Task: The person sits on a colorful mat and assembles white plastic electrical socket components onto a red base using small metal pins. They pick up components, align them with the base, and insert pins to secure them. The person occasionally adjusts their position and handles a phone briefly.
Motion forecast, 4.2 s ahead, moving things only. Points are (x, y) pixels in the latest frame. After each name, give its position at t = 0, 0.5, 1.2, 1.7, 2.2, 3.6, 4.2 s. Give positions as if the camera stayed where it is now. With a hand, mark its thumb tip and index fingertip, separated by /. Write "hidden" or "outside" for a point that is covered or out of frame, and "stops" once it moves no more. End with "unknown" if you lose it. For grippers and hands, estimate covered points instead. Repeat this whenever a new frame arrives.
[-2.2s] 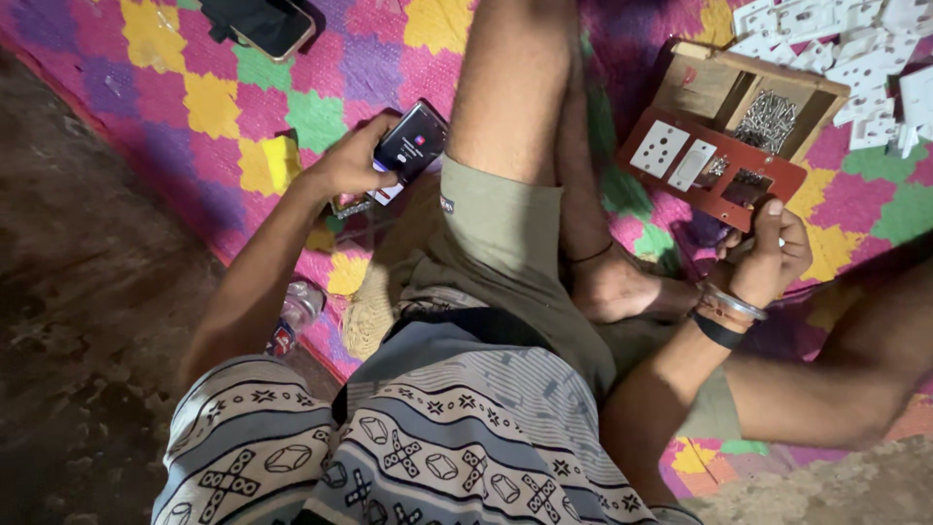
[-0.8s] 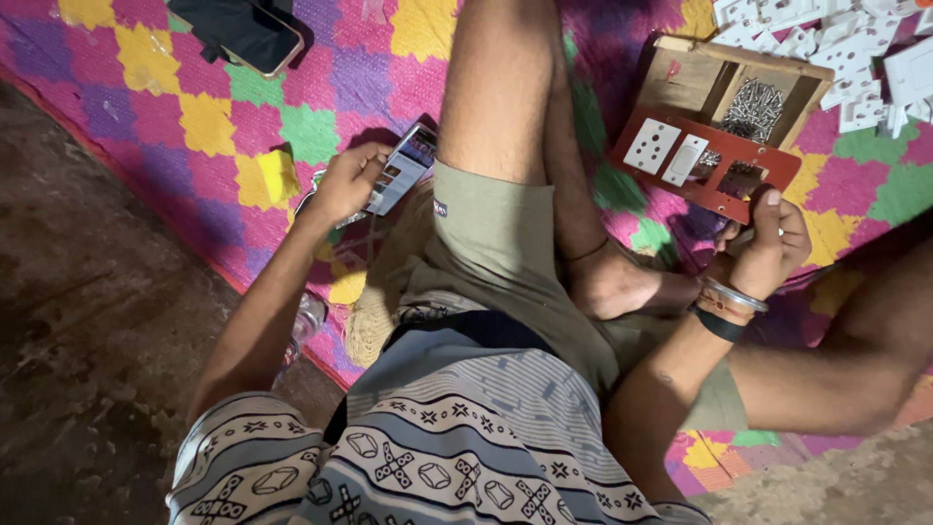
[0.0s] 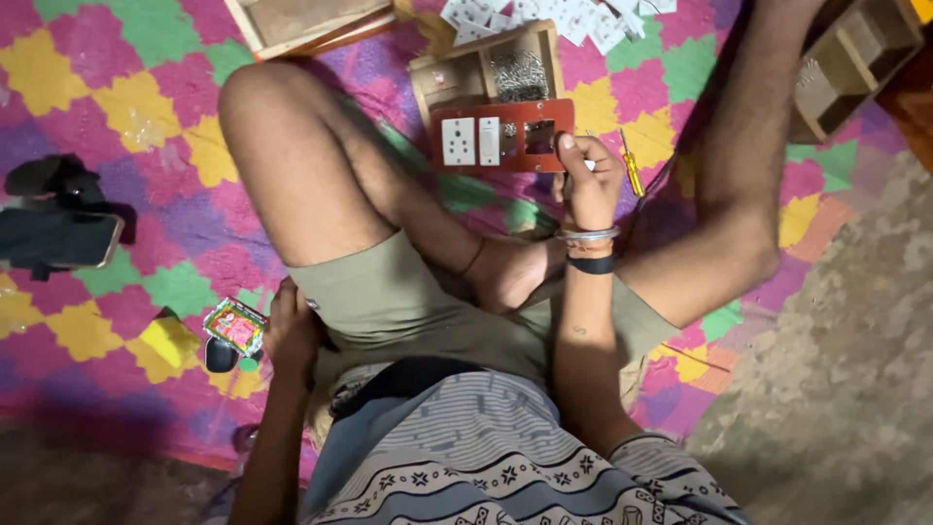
red switchboard plate with sockets: (503, 137) (490, 148) (483, 114) (503, 144) (500, 144) (481, 104) (487, 109)
white plastic switch: (589, 165) (565, 190) (561, 172) (525, 153) (511, 146) (477, 107) (489, 111)
left hand: (323, 324)/(306, 280) (310, 230)/(279, 206) (474, 148)/(443, 79) (478, 177)/(489, 107) (491, 182)/(490, 106) (484, 137)/(445, 69) (482, 149)/(456, 72)
right hand: (568, 139)/(561, 149) (569, 147)/(556, 157) (562, 177)/(562, 134) (518, 167)/(535, 127) (506, 158)/(521, 138) (525, 117)/(533, 111) (575, 131)/(564, 129)

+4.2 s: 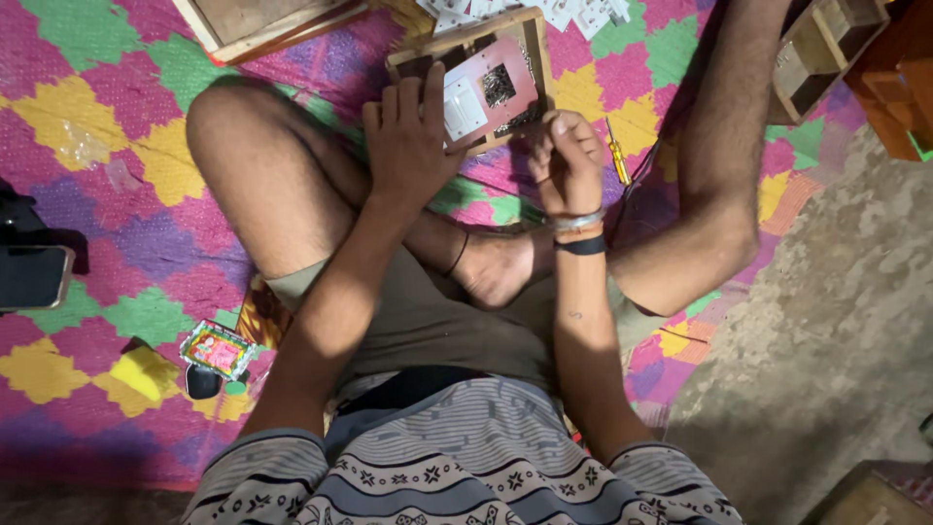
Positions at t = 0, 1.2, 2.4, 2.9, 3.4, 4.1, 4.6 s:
red switchboard plate with sockets: (469, 101) (474, 119) (461, 101) (471, 109) (467, 103) (460, 95) (477, 113)
white plastic switch: (471, 104) (479, 122) (464, 101) (474, 110) (470, 106) (460, 98) (481, 113)
left hand: (464, 142)/(435, 63) (479, 152)/(452, 81) (459, 142)/(427, 62) (463, 144)/(442, 71) (462, 147)/(433, 69) (457, 130)/(416, 59) (470, 151)/(451, 66)
right hand: (560, 122)/(549, 120) (492, 146)/(493, 139) (508, 130)/(505, 118) (475, 145)/(473, 139) (469, 142)/(484, 158) (503, 109)/(512, 100) (544, 110)/(548, 105)

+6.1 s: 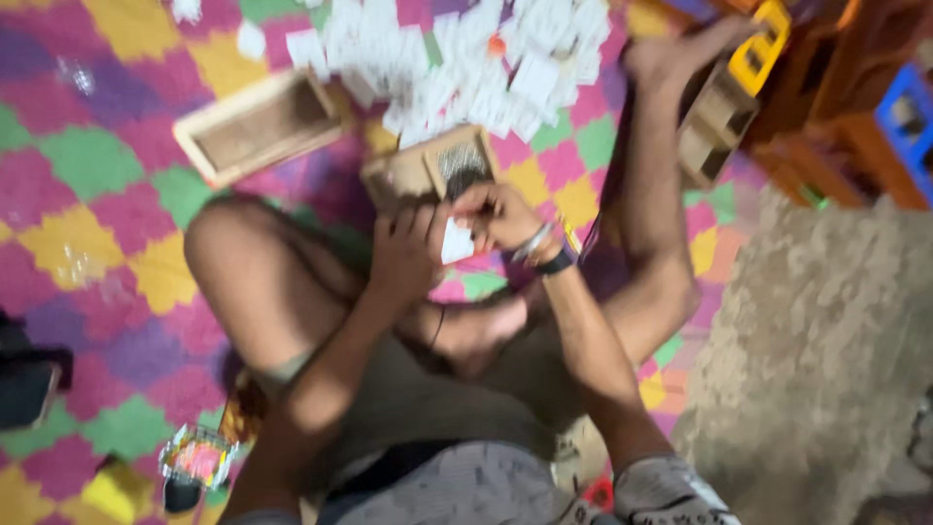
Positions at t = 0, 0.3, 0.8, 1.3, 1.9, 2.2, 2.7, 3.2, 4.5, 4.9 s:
red switchboard plate with sockets: (455, 239) (455, 237) (457, 241) (451, 241) (456, 247) (456, 248) (444, 229) (434, 251) (437, 251) (419, 205)
white plastic switch: (462, 238) (460, 238) (463, 241) (459, 241) (462, 249) (462, 250) (448, 228) (441, 247) (443, 247) (420, 202)
left hand: (451, 265)/(445, 203) (448, 265)/(443, 202) (443, 267)/(446, 207) (447, 268)/(442, 207) (446, 272)/(447, 212) (447, 273)/(446, 214) (453, 264)/(415, 202) (422, 239)/(424, 233) (423, 239)/(430, 223) (427, 247)/(385, 181)
right hand: (460, 222)/(458, 214) (457, 221)/(453, 213) (461, 226)/(456, 217) (456, 222)/(451, 218) (458, 227)/(457, 223) (456, 225)/(456, 220) (484, 211)/(470, 219) (470, 223)/(456, 231) (472, 224)/(463, 235) (484, 195)/(473, 203)

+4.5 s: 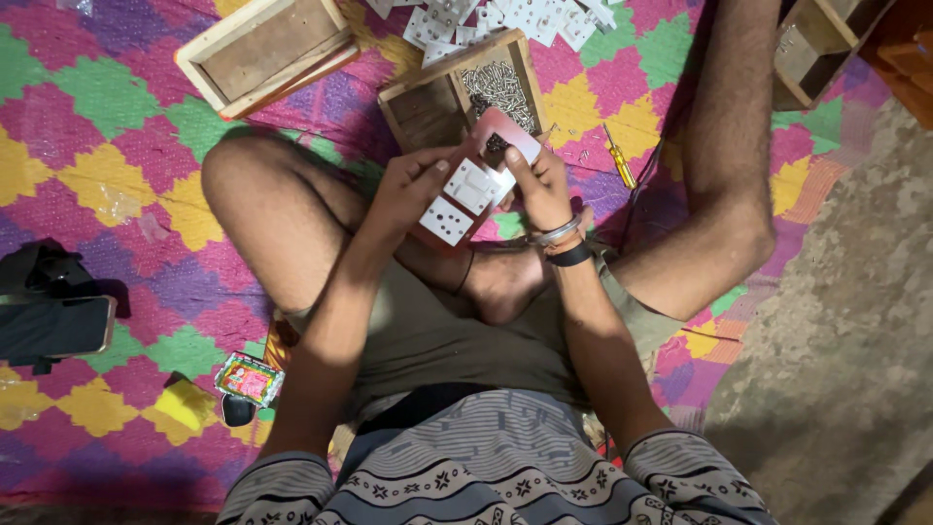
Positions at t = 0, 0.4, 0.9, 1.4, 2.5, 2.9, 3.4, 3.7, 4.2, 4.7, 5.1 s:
red switchboard plate with sockets: (471, 184) (449, 131) (446, 120) (463, 129) (481, 165) (483, 172) (483, 149) (489, 150) (361, 88) (388, 97) (404, 105)
white plastic switch: (477, 179) (451, 128) (448, 118) (467, 127) (488, 174) (487, 182) (487, 147) (496, 147) (369, 73) (389, 81) (407, 90)
left hand: (455, 170)/(464, 152) (460, 180)/(410, 103) (460, 174)/(408, 101) (466, 173)/(425, 101) (473, 201)/(475, 134) (471, 198)/(471, 135) (480, 191)/(452, 120) (494, 218)/(512, 157) (369, 122)/(350, 71) (354, 120)/(378, 92) (373, 125)/(398, 99)
right hand: (511, 152)/(500, 166) (525, 118)/(513, 127) (498, 120)/(501, 118) (524, 146)/(523, 144) (488, 161)/(492, 155) (484, 164)/(494, 164) (539, 126)/(539, 128) (550, 119)/(537, 127) (486, 144)/(486, 140) (522, 173)/(524, 170) (501, 172)/(496, 163)

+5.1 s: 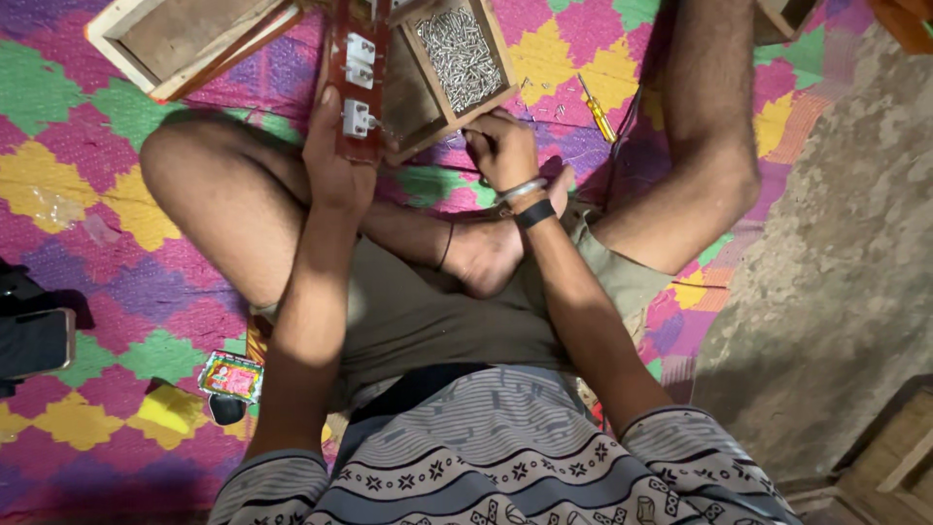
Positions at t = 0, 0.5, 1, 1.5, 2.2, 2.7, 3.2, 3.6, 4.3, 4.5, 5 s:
red switchboard plate with sockets: (360, 67) (370, 66) (425, 81) (452, 104) (450, 104) (448, 103) (448, 105) (446, 106) (448, 108) (443, 106) (440, 106)
white plastic switch: (362, 50) (371, 51) (426, 72) (456, 98) (453, 97) (450, 97) (450, 99) (450, 99) (452, 102) (445, 97) (442, 98)
left hand: (328, 93)/(353, 61) (338, 91)/(351, 45) (381, 104)/(412, 81) (414, 123)/(435, 83) (409, 122)/(435, 87) (406, 122)/(431, 86) (402, 122)/(435, 97) (401, 123)/(431, 94) (401, 124)/(434, 97) (409, 132)/(437, 98) (384, 120)/(429, 106)
right hand: (474, 134)/(468, 124) (468, 141)/(463, 130) (488, 134)/(491, 125) (484, 113)/(479, 105) (474, 110)/(472, 106) (469, 106)/(477, 115) (485, 98)/(482, 120) (469, 111)/(474, 109) (471, 110)/(481, 121) (470, 101)/(485, 124) (465, 112)/(473, 108)

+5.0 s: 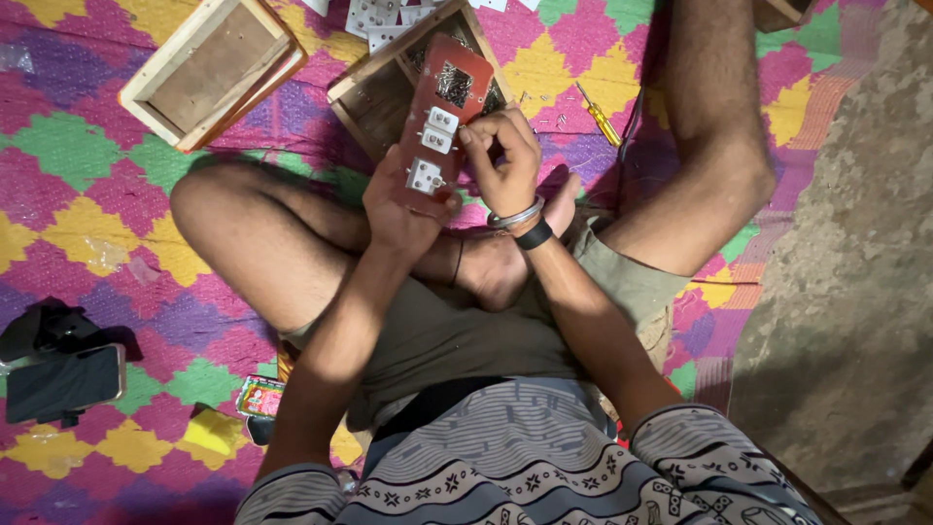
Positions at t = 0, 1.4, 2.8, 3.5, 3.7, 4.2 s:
red switchboard plate with sockets: (440, 128) (425, 125) (439, 128) (468, 145) stops
white plastic switch: (442, 121) (426, 118) (441, 122) (473, 143) (471, 143) (464, 144)
left hand: (389, 147)/(430, 130) (368, 149)/(410, 125) (395, 151)/(426, 127) (439, 162)/(457, 128) stops
right hand: (465, 132)/(472, 127) (485, 144)/(458, 137) (542, 100)/(548, 104) (483, 137)/(481, 136) (481, 138)/(480, 135) (474, 140)/(476, 132)

